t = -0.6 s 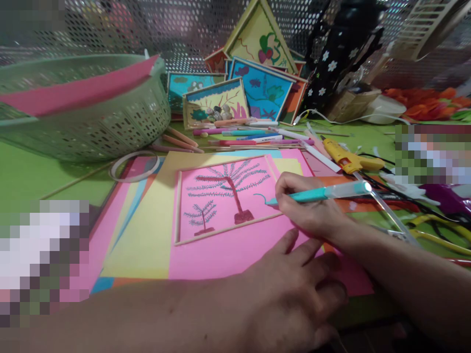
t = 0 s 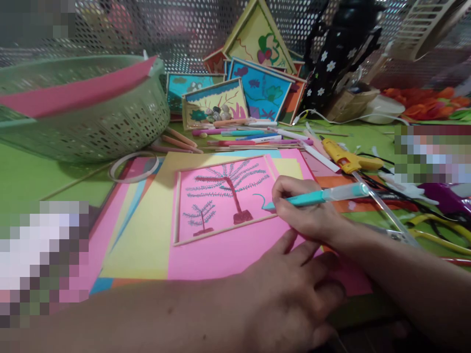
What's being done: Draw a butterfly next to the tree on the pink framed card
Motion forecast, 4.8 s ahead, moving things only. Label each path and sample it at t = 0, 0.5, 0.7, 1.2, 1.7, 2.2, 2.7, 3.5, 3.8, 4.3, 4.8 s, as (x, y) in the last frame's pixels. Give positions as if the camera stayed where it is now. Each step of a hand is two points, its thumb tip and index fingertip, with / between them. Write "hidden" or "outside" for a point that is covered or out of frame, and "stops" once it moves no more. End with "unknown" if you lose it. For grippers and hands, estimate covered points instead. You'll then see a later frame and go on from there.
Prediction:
teal marker: (316, 197) (315, 200) (318, 199) (319, 186) (317, 189) (318, 192) stops
right hand: (276, 201)/(280, 205) (275, 204)/(278, 209) (278, 201)/(282, 207) (276, 183)/(280, 191) stops

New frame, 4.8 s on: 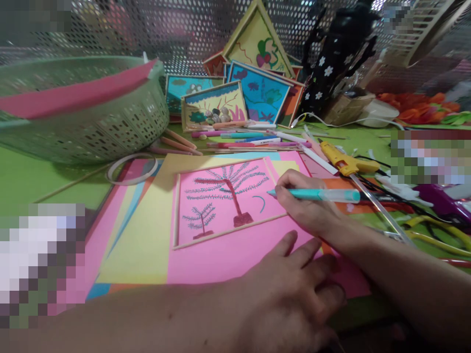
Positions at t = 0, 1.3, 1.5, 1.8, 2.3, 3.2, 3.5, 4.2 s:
right hand: (276, 188)/(281, 196) (272, 194)/(276, 201) (272, 195)/(277, 201) (273, 196)/(279, 202) (275, 198)/(281, 205) (278, 199)/(283, 207) (279, 198)/(286, 207) (283, 198)/(290, 206)

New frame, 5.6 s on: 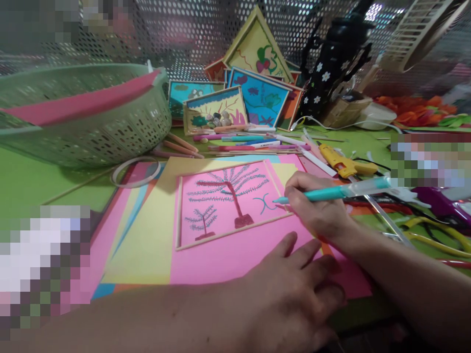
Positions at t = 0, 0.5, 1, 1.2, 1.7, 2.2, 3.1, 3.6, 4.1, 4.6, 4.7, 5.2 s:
teal marker: (330, 193) (317, 204) (314, 207) (314, 208) (322, 194) (317, 200) (320, 192) (316, 188) (315, 188) (311, 188) stops
right hand: (286, 189)/(293, 202) (271, 202)/(276, 212) (269, 204)/(275, 214) (267, 206)/(275, 216) (274, 188)/(280, 196) (273, 203)/(280, 213) (274, 190)/(281, 200) (275, 184)/(281, 193) (276, 187)/(280, 195) (273, 188)/(280, 197) stops

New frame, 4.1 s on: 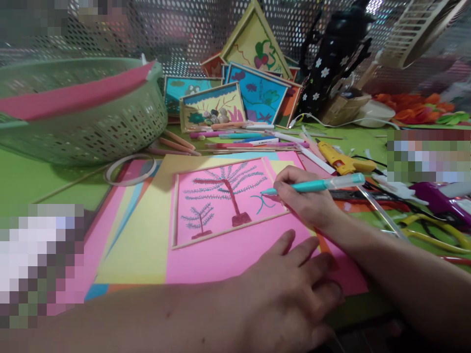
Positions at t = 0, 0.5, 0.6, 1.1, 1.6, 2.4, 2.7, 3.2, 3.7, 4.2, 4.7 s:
teal marker: (313, 185) (310, 186) (309, 186) (307, 187) (311, 185) (309, 185) (315, 186) (307, 188) (317, 187) (319, 186) (324, 186)
right hand: (274, 184)/(278, 193) (271, 186)/(278, 195) (270, 186)/(277, 195) (269, 186)/(275, 195) (272, 183)/(280, 194) (271, 181)/(278, 192) (275, 180)/(282, 192) (270, 186)/(276, 196) (273, 181)/(279, 191) (277, 176)/(278, 171) (278, 177)/(279, 180)

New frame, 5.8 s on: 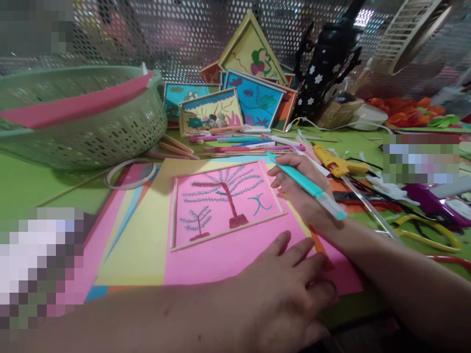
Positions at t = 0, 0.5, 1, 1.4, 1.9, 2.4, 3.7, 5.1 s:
teal marker: (306, 184) (299, 180) (288, 188) (286, 188) (366, 139) (317, 168) (303, 176) (303, 176)
right hand: (274, 175)/(275, 164) (276, 180)/(275, 158) (268, 188)/(263, 165) (268, 188)/(261, 166) (332, 136)/(336, 104) (314, 163)/(295, 151) (316, 158)/(303, 156) (371, 117)/(344, 103)

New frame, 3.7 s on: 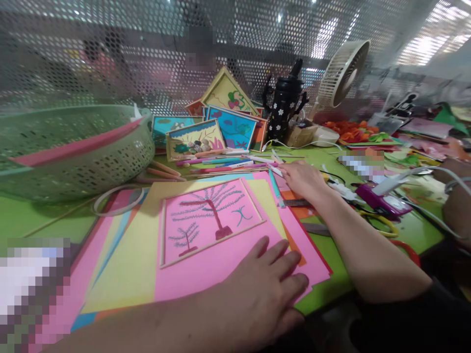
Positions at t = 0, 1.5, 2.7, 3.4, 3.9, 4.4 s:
teal marker: (276, 188) (276, 188) (244, 213) (253, 216) (253, 223) (244, 219)
white marker with red end: hidden (347, 133) (274, 202) (308, 179) (280, 199) (272, 176)
left hand: (307, 320)/(305, 281) (306, 316)/(307, 281) (283, 221)/(269, 212) (268, 243)/(265, 240) (281, 224)/(270, 247) (271, 217)/(267, 222)
right hand: (284, 172)/(276, 171) (312, 142)/(295, 132) (259, 226)/(243, 212) (302, 154)/(288, 190) (271, 199)/(272, 211) (265, 191)/(263, 194)

